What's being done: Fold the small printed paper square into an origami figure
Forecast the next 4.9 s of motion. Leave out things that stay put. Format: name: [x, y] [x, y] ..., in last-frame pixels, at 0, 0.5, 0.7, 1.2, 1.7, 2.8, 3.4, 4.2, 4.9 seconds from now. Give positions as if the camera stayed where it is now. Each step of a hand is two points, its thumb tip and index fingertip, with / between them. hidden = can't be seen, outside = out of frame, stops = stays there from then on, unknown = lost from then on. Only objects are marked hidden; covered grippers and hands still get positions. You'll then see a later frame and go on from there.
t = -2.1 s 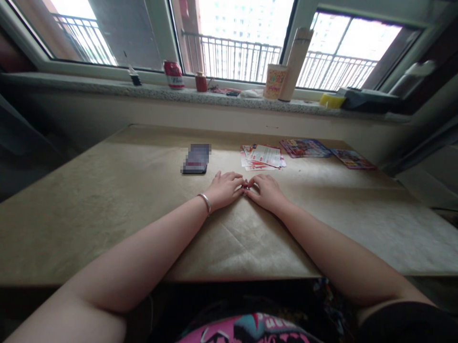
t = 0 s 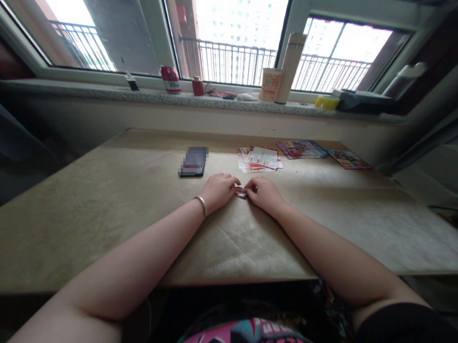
small folded printed paper: [240, 191] [240, 192] [241, 192] [242, 194] [242, 187] [245, 182] [250, 183] [244, 191] [241, 184]
left hand: [236, 187]/[238, 187] [236, 189]/[239, 188] [235, 191]/[238, 190] [237, 191]/[239, 194] [240, 188]/[240, 176] [243, 187]/[238, 181] [246, 188]/[242, 184] [245, 188]/[242, 190] [243, 181]/[241, 186]

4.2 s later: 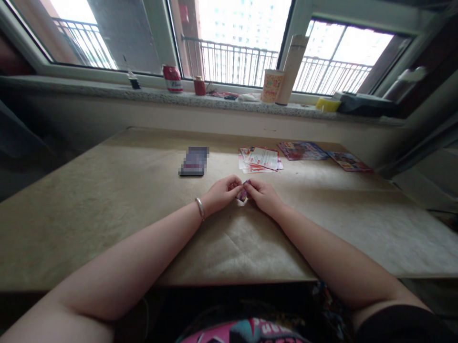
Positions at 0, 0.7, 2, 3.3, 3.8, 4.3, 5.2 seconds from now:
left hand: [245, 189]/[242, 191] [243, 182]/[240, 186] [240, 181]/[238, 181] [245, 188]/[241, 185] [246, 189]/[243, 187] stops
right hand: [244, 185]/[246, 195] [240, 190]/[244, 196] [240, 194]/[246, 200] [246, 183]/[245, 186] [246, 185]/[246, 182] [245, 185]/[248, 183] [244, 190]/[244, 184]

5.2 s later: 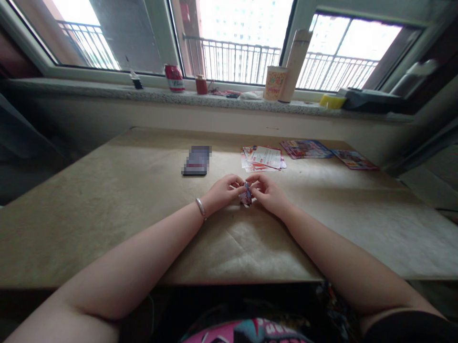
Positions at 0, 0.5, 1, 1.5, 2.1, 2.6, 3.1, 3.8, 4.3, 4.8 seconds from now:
left hand: [249, 189]/[244, 189] [249, 192]/[243, 192] [250, 192]/[243, 192] [252, 196]/[245, 195] [253, 198]/[249, 197] [252, 195]/[243, 197] [252, 196]/[243, 198] [252, 195]/[244, 198] [252, 192]/[246, 194] [251, 191]/[246, 193]
right hand: [247, 189]/[247, 183] [246, 191]/[246, 187] [251, 194]/[251, 191] [254, 198]/[251, 197] [252, 193]/[251, 193] stops

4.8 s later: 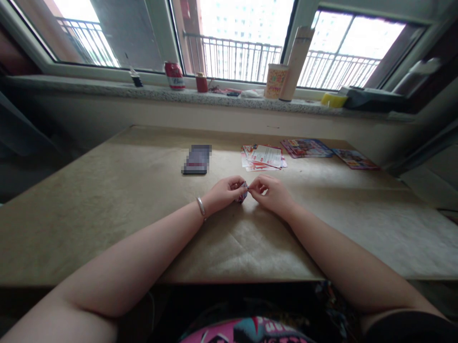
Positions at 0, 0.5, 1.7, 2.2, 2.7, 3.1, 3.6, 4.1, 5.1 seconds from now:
small folded printed paper: [243, 192] [243, 191] [243, 188] [244, 189] [244, 188] [244, 189] [242, 187] [246, 183] [246, 182]
left hand: [251, 190]/[246, 192] [250, 188]/[245, 191] [249, 186]/[245, 188] [251, 183]/[246, 187] [251, 184]/[246, 187] [249, 185]/[246, 187] [247, 183]/[246, 186] [246, 180]/[244, 173] [249, 184]/[249, 178]
right hand: [251, 191]/[252, 192] [249, 189]/[252, 191] [245, 185]/[250, 189] [246, 186]/[250, 188] [247, 186]/[250, 187] [247, 187]/[250, 188] [246, 188]/[248, 188] [249, 186]/[251, 188] [247, 184]/[249, 184]

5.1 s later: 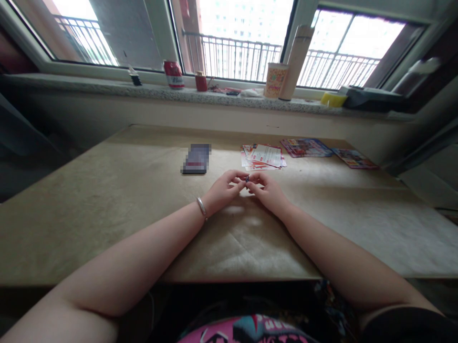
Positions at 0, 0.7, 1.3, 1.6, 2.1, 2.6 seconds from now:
left hand: [248, 183]/[248, 177] [247, 182]/[246, 179] [241, 180]/[238, 179] [240, 178]/[237, 178] [238, 177]/[233, 173] [243, 180]/[239, 179]
right hand: [246, 184]/[248, 183] [244, 180]/[246, 183] [240, 175]/[242, 180] [243, 176]/[246, 179] [249, 176]/[250, 178] [241, 178]/[244, 180]

